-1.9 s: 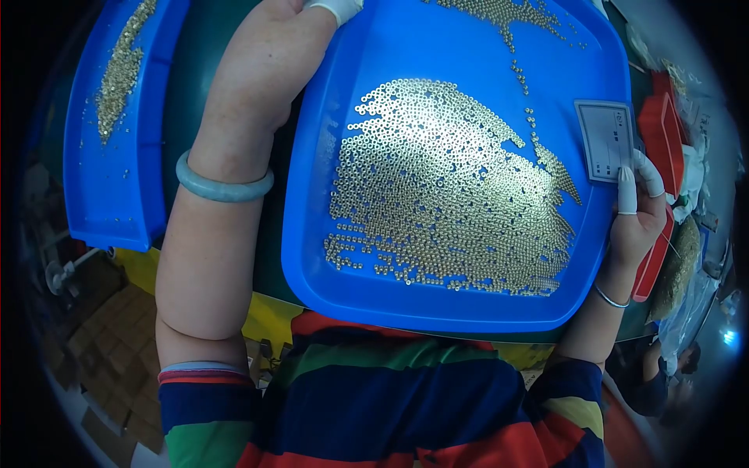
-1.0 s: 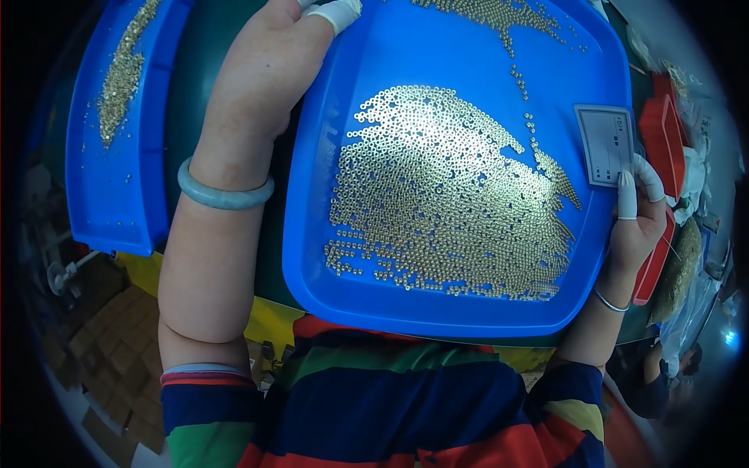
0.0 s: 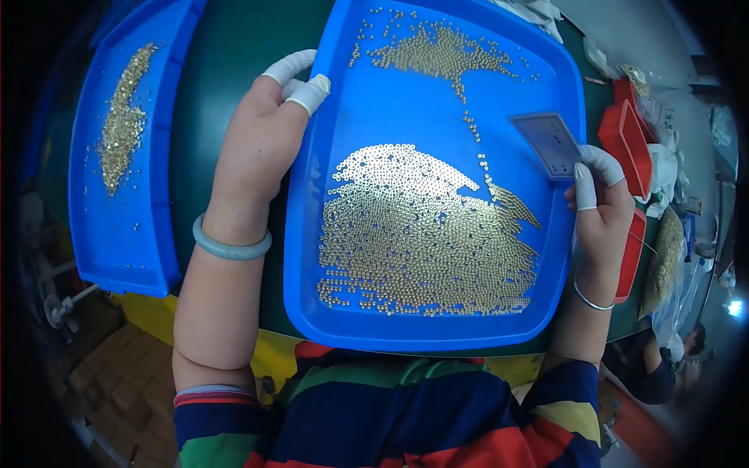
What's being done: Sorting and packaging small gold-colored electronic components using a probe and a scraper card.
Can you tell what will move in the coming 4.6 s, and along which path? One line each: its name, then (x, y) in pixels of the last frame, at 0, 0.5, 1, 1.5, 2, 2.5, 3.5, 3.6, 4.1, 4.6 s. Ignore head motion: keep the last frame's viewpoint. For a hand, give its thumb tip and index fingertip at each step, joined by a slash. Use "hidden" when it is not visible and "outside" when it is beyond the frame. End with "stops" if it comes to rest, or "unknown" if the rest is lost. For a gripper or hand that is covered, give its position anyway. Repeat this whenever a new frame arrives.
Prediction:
large blue plastic tray: (439, 175) (430, 165) (426, 166) (421, 166) (430, 170) (436, 174) stops
plastic scraper card: (550, 144) (505, 79) (455, 55) (450, 86) (478, 136) (487, 160) (506, 145) stops
right hand: (578, 168)/(580, 148) (545, 91)/(539, 72) (507, 60)/(491, 39) (513, 82)/(483, 65) (536, 134)/(514, 120) (537, 176)/(526, 157) (545, 164)/(539, 142) (545, 163)/(539, 140) (538, 167)/(537, 132) (545, 162)/(542, 138)

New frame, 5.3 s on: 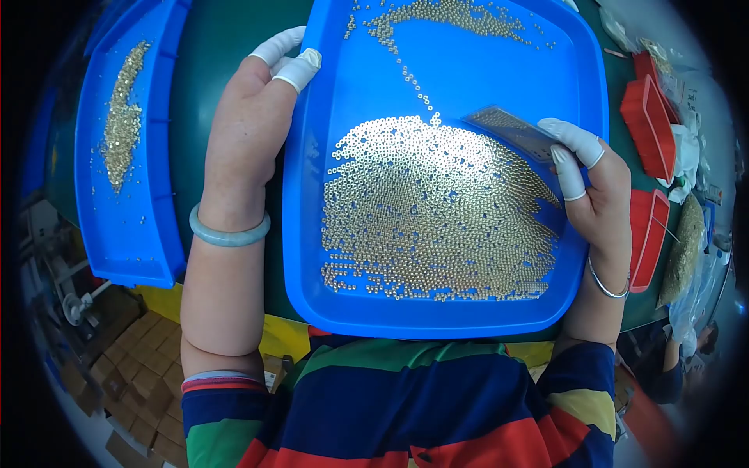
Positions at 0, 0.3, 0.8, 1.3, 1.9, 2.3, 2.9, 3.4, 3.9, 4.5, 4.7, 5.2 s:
large blue plastic tray: (448, 153) (448, 154) (421, 177) (419, 189) (427, 182) (421, 169) (415, 154) (416, 156) (409, 159) stops
plastic scraper card: (515, 133) (516, 136) (518, 141) (525, 147) (525, 145) (501, 82) (447, 28) (411, 21) (397, 47) (398, 87) (402, 102) (401, 112)
right hand: (561, 149)/(547, 123) (559, 154)/(548, 127) (559, 159)/(554, 129) (559, 166)/(568, 126) (561, 163)/(561, 141) (547, 101)/(541, 75) (492, 33)/(481, 10) (454, 21)/outside (456, 36)/(420, 22) (459, 63)/(416, 60) (459, 77)/(418, 74) (462, 100)/(428, 94)

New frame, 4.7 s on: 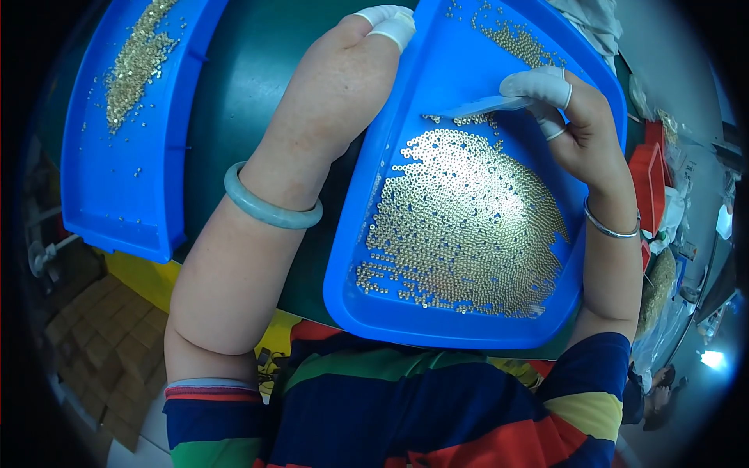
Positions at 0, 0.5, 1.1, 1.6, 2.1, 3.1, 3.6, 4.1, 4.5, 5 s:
large blue plastic tray: (481, 165) (480, 166) (479, 165) (489, 164) (486, 159) (491, 153) (487, 149) (491, 149) (490, 153) (485, 159)
plastic scraper card: (480, 108) (482, 117) (494, 107) (545, 103) (539, 106) (605, 244) stops
thin metal probe: hidden hidden hidden hidden hidden (656, 257) (646, 239) (649, 229) (660, 259) (672, 232)
left hand: (394, 18)/(408, 23) (393, 20)/(410, 41) (396, 18)/(403, 33) (414, 28)/(403, 20) (420, 48)/(407, 21) (429, 20)/(413, 3) (415, 15)/(402, 2) (418, 17)/(406, 2) (418, 19)/(403, 2) (415, 43)/(394, 15)
right hand: (536, 103)/(512, 89) (538, 124)/(517, 109) (540, 122)/(529, 95) (578, 113)/(573, 82) (573, 115)/(564, 88) (616, 278)/(630, 265) (663, 257)/(653, 248) (665, 229)/(655, 225) (667, 255)/(657, 248) (688, 260)/(682, 234)

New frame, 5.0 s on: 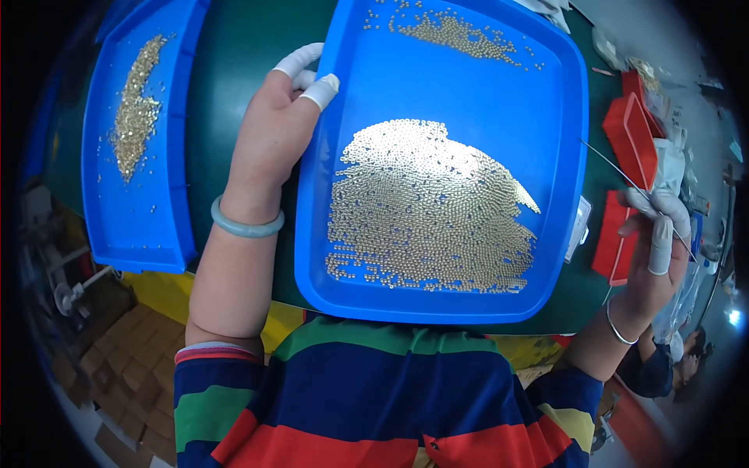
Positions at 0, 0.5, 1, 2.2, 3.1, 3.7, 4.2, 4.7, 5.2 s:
large blue plastic tray: (442, 152) (440, 151) (441, 155) (534, 123) stops
thin metal probe: (641, 193) (478, 137) (467, 131) (467, 115) (516, 89) (557, 93) (699, 257) (687, 334) (681, 329)
left hand: (333, 78)/(320, 53) (331, 90)/(322, 49) (342, 91)/(333, 49) (359, 117)/(350, 67) (360, 101)/(372, 85) (376, 98)/(386, 90) (604, 188)/(621, 192) (660, 267)/(670, 271) (661, 267)/(669, 270)
right hand: (664, 222)/(653, 193) (471, 135)/(462, 135) (467, 133)/(456, 132) (463, 118)/(447, 115) (525, 94)/(500, 80) (581, 98)/(543, 76) (701, 294)/(706, 263) (679, 342)/(678, 330) (672, 325)/(674, 315)

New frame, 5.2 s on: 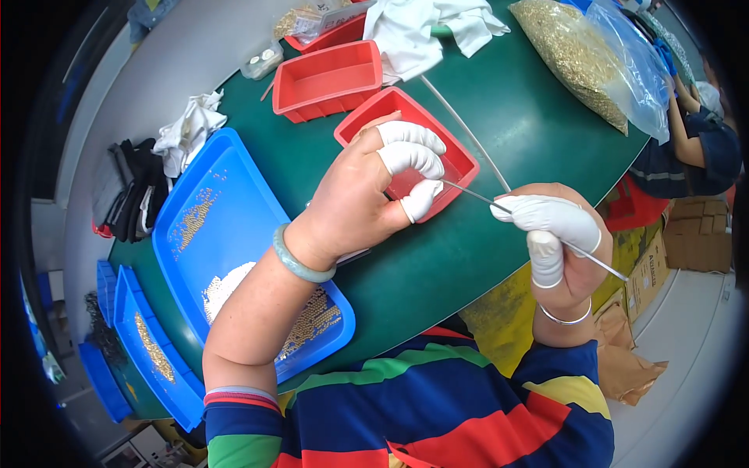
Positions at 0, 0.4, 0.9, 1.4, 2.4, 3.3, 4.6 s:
large blue plastic tray: (243, 255) (243, 255) (243, 255) (243, 255) (243, 255) (243, 255) (255, 292)
thin metal probe: (538, 225) (523, 230) (525, 223) (526, 204) (525, 253) (469, 211) (314, 178)
left hand: (427, 186)/(431, 176) (419, 177)/(422, 167) (427, 181)/(426, 168) (419, 180)/(419, 169) (235, 270)/(233, 261) (235, 266)/(235, 254) (178, 316)/(167, 302)
right hand: (522, 232)/(518, 209) (495, 237)/(505, 216) (500, 229)/(511, 207) (524, 217)/(511, 197) (597, 275)/(567, 240) (538, 227)/(502, 183) (348, 278)/(337, 244)

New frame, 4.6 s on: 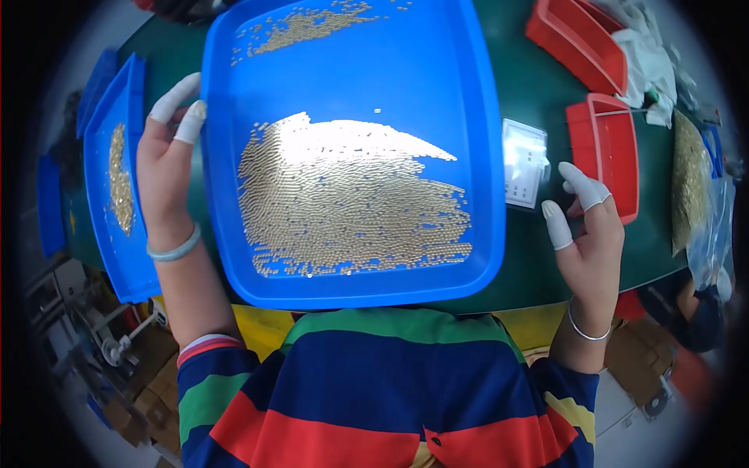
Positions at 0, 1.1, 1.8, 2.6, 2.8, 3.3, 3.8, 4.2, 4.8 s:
large blue plastic tray: (353, 138) (247, 160) (258, 159) (262, 170) (263, 172) (264, 172) (262, 171) stops
plastic scraper card: (523, 165) (458, 54) (301, 96) (310, 111) (311, 110) (309, 108) (310, 107) (311, 105) (317, 96)
left hand: (200, 111)/(193, 83) (223, 129)/(216, 105) (226, 131)/(223, 107) (227, 131)/(226, 109) stops
right hand: (551, 210)/(570, 172) (501, 79)/(497, 43) (316, 83)/(305, 68) (325, 94)/(311, 81) (325, 96)/(313, 83) (324, 96)/(312, 81) (325, 97)/(313, 82) (327, 98)/(312, 82) (334, 89)/(325, 74)

